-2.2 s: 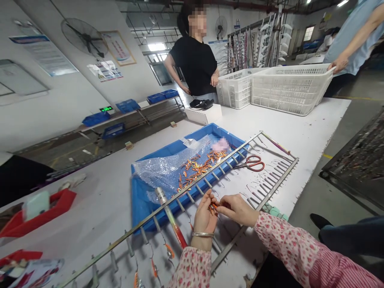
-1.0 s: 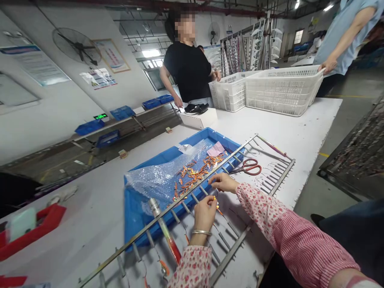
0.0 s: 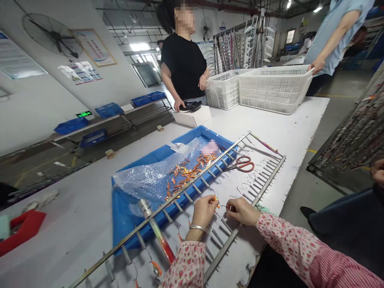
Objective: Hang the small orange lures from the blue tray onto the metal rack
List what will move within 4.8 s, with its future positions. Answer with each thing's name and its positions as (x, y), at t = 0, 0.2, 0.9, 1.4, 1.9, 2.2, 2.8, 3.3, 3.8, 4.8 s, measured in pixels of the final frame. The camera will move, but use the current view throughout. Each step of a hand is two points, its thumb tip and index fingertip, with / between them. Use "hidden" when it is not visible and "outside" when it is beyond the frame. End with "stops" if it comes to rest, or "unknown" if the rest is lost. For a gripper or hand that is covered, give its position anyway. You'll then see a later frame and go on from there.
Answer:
handful of orange lures: (211, 202) (212, 204) (205, 202) (205, 206) (204, 197) (209, 193) (213, 193) (212, 192) (215, 192) (218, 193)
small orange lure: hidden hidden hidden (209, 196) (217, 199) (218, 199) (220, 199) (219, 199) (222, 196) (229, 192)
left hand: (217, 201)/(218, 207) (219, 202)/(219, 209) (209, 192)/(210, 189) (205, 194)/(206, 193) (211, 191)/(212, 192) (214, 189)/(216, 188) (218, 189)/(219, 191) (217, 187)/(218, 188) (221, 189)/(223, 191) (223, 188)/(224, 191)
right hand: (228, 215)/(227, 212) (227, 215)/(228, 211) (228, 210)/(227, 207) (214, 202)/(217, 207) (219, 174)/(217, 175) (212, 177)/(208, 175) (214, 177)/(210, 176) (213, 177)/(209, 176) (232, 196)/(234, 195) (237, 201)/(233, 199)

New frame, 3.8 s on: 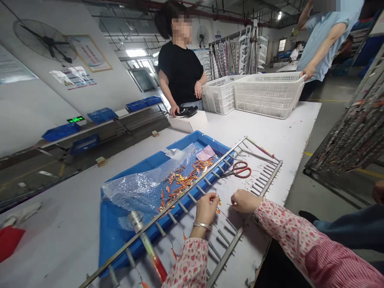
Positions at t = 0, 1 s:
small orange lure: (218, 206) (226, 201)

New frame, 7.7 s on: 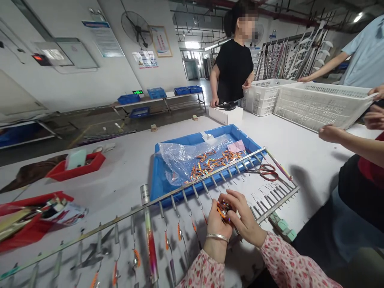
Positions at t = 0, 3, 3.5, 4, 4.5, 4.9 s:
handful of orange lures: (223, 210) (224, 216) (221, 199) (223, 196) (227, 196) (228, 200)
small orange lure: hidden (227, 203) (226, 201) (229, 198) (232, 195) (233, 200)
left hand: (216, 199)/(222, 197) (236, 215)/(233, 213) (226, 194)/(226, 193) (229, 192)/(229, 193) (232, 195)/(232, 198) (234, 199)/(234, 204)
right hand: (231, 212)/(226, 197) (239, 198)/(238, 201) (225, 179)/(221, 178) (224, 179)/(220, 178) (242, 216)/(239, 215) (239, 214)/(241, 211)

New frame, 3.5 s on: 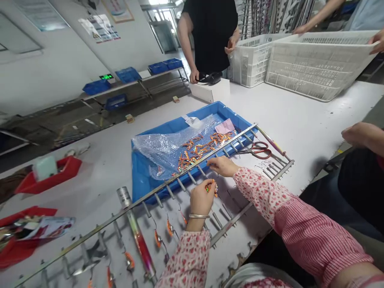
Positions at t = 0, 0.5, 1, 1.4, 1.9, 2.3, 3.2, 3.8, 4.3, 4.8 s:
red-handled scissors: (255, 150) (255, 150) (255, 150) (255, 150) (255, 150) (255, 150) (256, 157) (284, 186) (275, 193) (275, 195)
handful of orange lures: (209, 189) (211, 186) (216, 185) (217, 189) (217, 189) (209, 180) (198, 173) (226, 210) (237, 204) (235, 209)
small orange lure: (215, 190) (218, 187) (221, 183) (222, 189) (222, 189) (215, 191) stops
left hand: (214, 183)/(215, 182) (216, 181)/(217, 181) (221, 183)/(222, 186) (223, 187)/(224, 192) (222, 187)/(223, 189) (215, 178)/(215, 180) (209, 170)/(209, 174) (236, 203)/(233, 200) (247, 198)/(247, 198) (244, 202)/(248, 199)
right hand: (212, 167)/(207, 167) (210, 167)/(207, 167) (233, 202)/(231, 201) (231, 200)/(232, 197) (230, 202)/(232, 198) (238, 189)/(236, 186) (263, 156)/(257, 152) (282, 194)/(271, 186) (281, 199)/(279, 185) (283, 200)/(284, 190)

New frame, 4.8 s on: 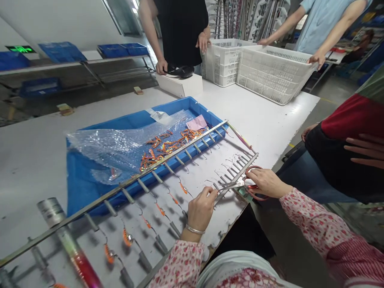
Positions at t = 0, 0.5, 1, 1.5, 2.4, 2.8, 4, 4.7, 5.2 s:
red-handled scissors: (242, 185) (244, 187) (244, 190) (240, 186) (242, 197) (241, 186) (257, 140) (259, 144) (259, 144)
handful of orange lures: (204, 204) (203, 205) (203, 205) (200, 205) (200, 206) (199, 206) (187, 203) (186, 199) (178, 192)
left hand: (214, 195)/(218, 193) (211, 198)/(218, 195) (213, 197)/(219, 195) (212, 198)/(217, 195) (211, 198)/(217, 195) (210, 199)/(216, 196) (186, 188)/(188, 187) (178, 188)/(180, 186) unknown
right hand: (248, 189)/(249, 179) (249, 192)/(250, 182) (249, 195)/(251, 188) (246, 192)/(246, 182) (243, 206)/(248, 199) (246, 192)/(247, 182) (258, 145)/(261, 146) (191, 210)/(191, 206) (186, 184)/(189, 185)

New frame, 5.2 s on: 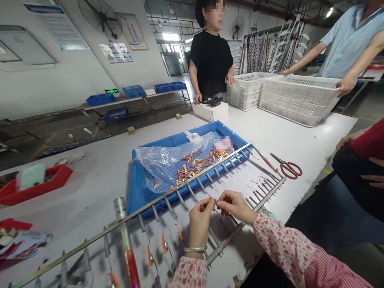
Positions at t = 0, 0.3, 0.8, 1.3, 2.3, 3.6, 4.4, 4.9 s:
handful of orange lures: (209, 205) (205, 201) (209, 198) (208, 200) (214, 203) (214, 205) (213, 191) (214, 190)
right hand: (219, 199)/(221, 200) (213, 179)/(208, 178) (210, 181)/(206, 179) (214, 182)/(210, 182) (229, 214)/(225, 212) (224, 194)/(224, 196) (217, 176)/(213, 175) (217, 176)/(213, 175)

